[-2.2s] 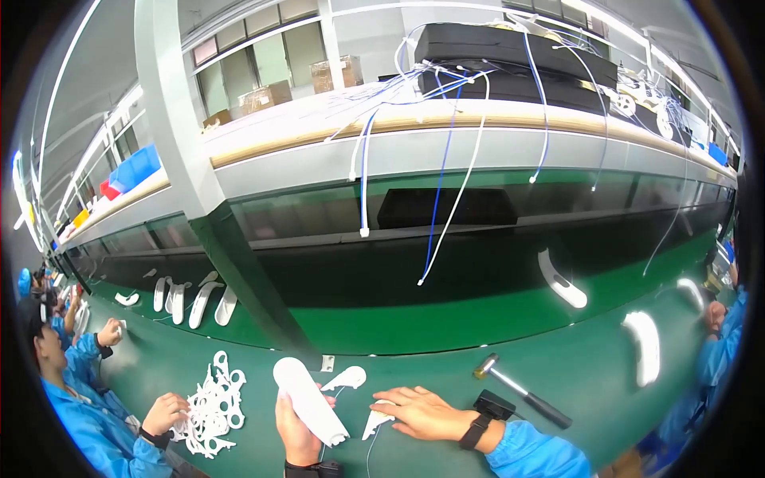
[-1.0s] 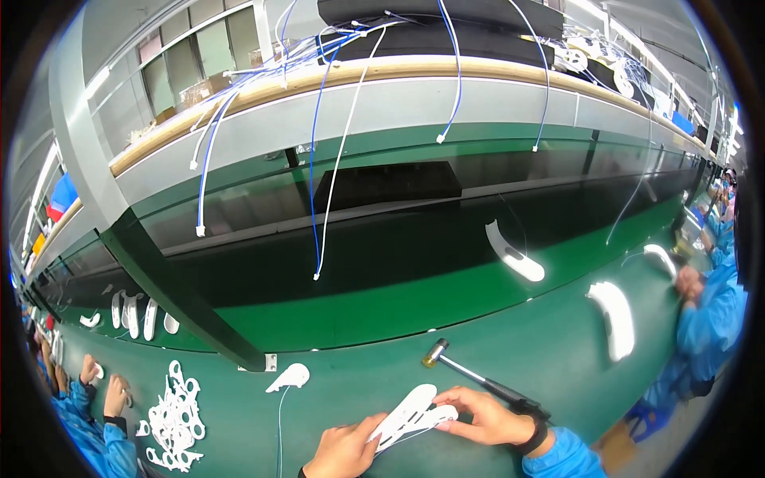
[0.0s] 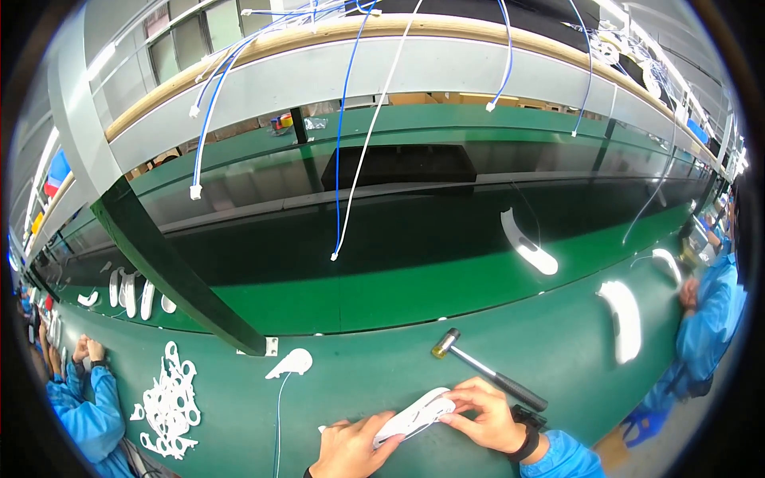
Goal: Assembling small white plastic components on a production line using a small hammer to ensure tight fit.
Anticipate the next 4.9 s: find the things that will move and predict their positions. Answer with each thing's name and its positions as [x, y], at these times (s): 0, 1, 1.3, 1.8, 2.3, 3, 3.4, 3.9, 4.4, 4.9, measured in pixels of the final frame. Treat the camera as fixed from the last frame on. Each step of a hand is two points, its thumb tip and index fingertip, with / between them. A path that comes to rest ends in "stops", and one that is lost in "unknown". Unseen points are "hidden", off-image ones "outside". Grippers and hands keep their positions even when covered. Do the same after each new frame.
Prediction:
small hammer with black grip: [484, 369] [484, 369] [484, 369] [484, 369] [484, 369] [484, 369] [467, 373] [450, 386] [453, 379] [441, 377]
curved white plastic shell: [406, 419] [414, 428] [414, 429] [416, 430] [420, 419] [349, 386] [342, 381] [359, 385] [346, 381] [336, 376]
left hand: [399, 437]/[392, 418] [411, 443]/[400, 426] [412, 443]/[397, 430] [414, 446]/[397, 430] [409, 446]/[425, 422] [357, 411]/[358, 389] [350, 404]/[350, 384] [363, 411]/[367, 387] [353, 406]/[354, 386] [346, 401]/[345, 380]
right hand: [441, 419]/[443, 396] [439, 427]/[439, 402] [439, 428]/[438, 403] [441, 426]/[437, 407] [444, 412]/[441, 398] [477, 391]/[492, 361] [476, 389]/[479, 383] [459, 402]/[456, 392] [464, 408]/[458, 387] [451, 417]/[445, 393]

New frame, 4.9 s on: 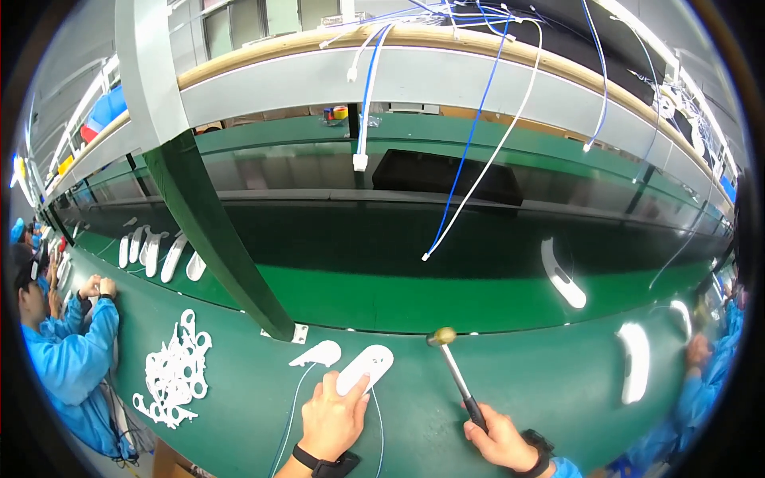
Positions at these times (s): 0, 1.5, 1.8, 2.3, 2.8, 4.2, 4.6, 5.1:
curved white plastic shell: [359, 374] [360, 377] [361, 375] [433, 442] [518, 267] stops
left hand: [366, 400]/[370, 380] [367, 403]/[370, 383] [367, 402]/[371, 381] [414, 466]/[428, 433] [359, 406]/[357, 387] [401, 427]/[397, 417] [407, 425]/[401, 414] [409, 425]/[403, 414]
right hand: [466, 430]/[464, 406] [473, 415]/[470, 394] [483, 407]/[486, 390] [462, 433]/[448, 418] [520, 378]/[505, 369] [483, 402]/[486, 392] [494, 397]/[496, 387] [493, 394]/[495, 384]

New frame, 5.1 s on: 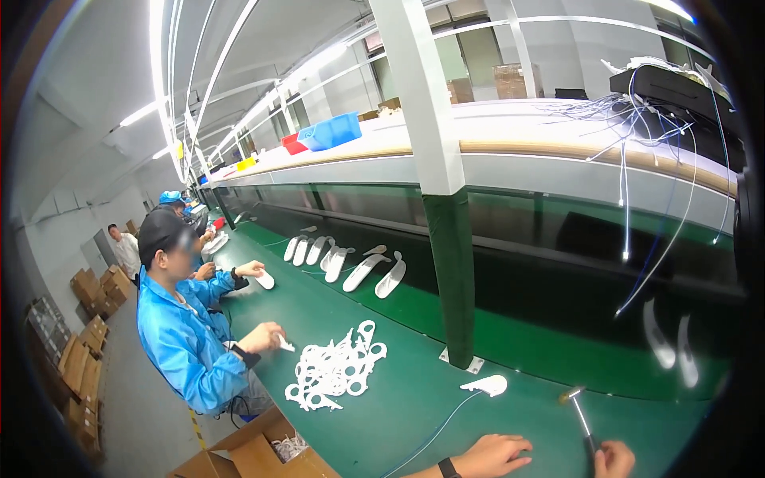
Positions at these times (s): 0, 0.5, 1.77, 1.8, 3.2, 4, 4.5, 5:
curved white plastic shell: hidden hidden hidden hidden [651, 443] [437, 407] [430, 390] [522, 410]
small white insert with blue wire: [488, 386] [488, 386] [488, 386] [488, 386] [488, 386] [488, 386] [493, 400] [552, 469]
left hand: [530, 461]/[528, 451] [530, 461]/[529, 451] [527, 462]/[527, 453] [527, 463]/[527, 453] [520, 451]/[522, 444] [434, 431]/[439, 424] [426, 411]/[427, 397] [501, 431]/[512, 411]

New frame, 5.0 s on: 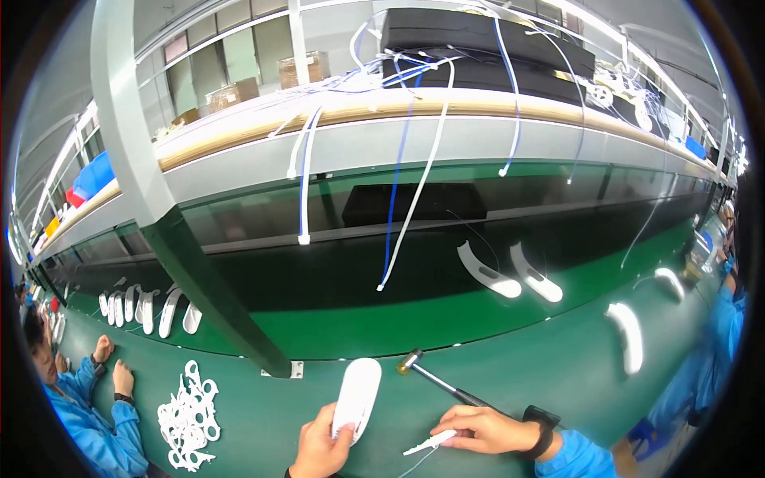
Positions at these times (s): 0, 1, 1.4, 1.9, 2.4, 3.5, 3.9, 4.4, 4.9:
curved white plastic shell: [355, 403] [411, 425] [424, 428] [428, 434] [435, 442] [433, 444] [432, 442] [396, 411] [355, 398]
small white insert with blue wire: [433, 441] [476, 435] [453, 428] [451, 429] hidden hidden hidden hidden hidden
left hand: [353, 426]/[351, 404] [398, 448]/[396, 428] [410, 450]/[410, 430] [419, 456]/[412, 439] [421, 461]/[415, 447] [421, 464]/[413, 449] [422, 460]/[413, 438] [390, 439]/[400, 419] [356, 423]/[363, 403]
right hand: [447, 444]/[431, 431] [487, 429]/[484, 414] [465, 432]/[464, 415] [460, 434]/[460, 419] [454, 443]/[451, 419] [453, 447]/[448, 426] [451, 445]/[449, 426] [464, 417]/[471, 398] [467, 422]/[471, 410]

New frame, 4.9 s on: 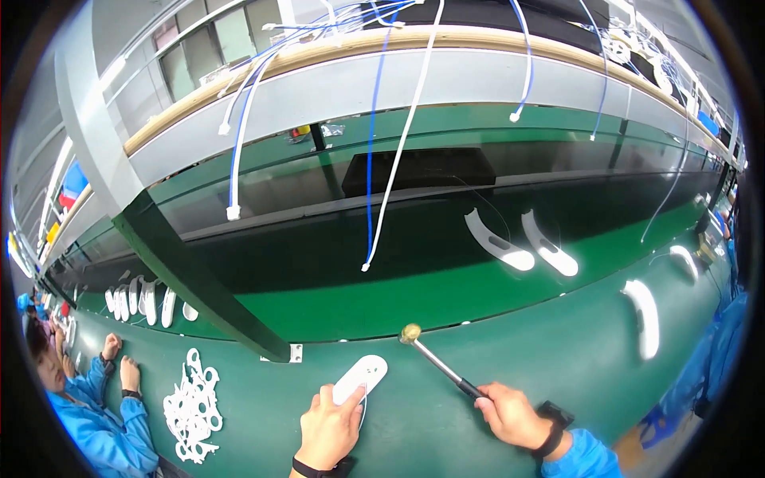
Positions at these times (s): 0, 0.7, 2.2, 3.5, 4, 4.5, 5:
curved white plastic shell: [355, 384] hidden [506, 287] [505, 275] stops
right hand: [475, 408]/[479, 395] [476, 410]/[472, 405] [503, 372]/[534, 326] [469, 395]/[474, 375] [470, 399]/[476, 380] [468, 400]/[476, 380] [464, 403]/[475, 384]

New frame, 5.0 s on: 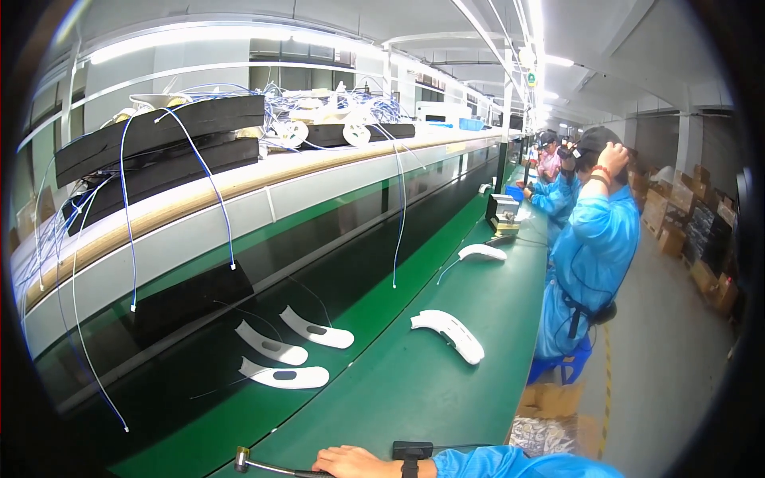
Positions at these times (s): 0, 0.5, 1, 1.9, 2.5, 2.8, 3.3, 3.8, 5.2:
small hammer with black grip: [285, 471] hidden hidden hidden outside stops
right hand: outside/[321, 472] outside outside outside outside outside outside stops

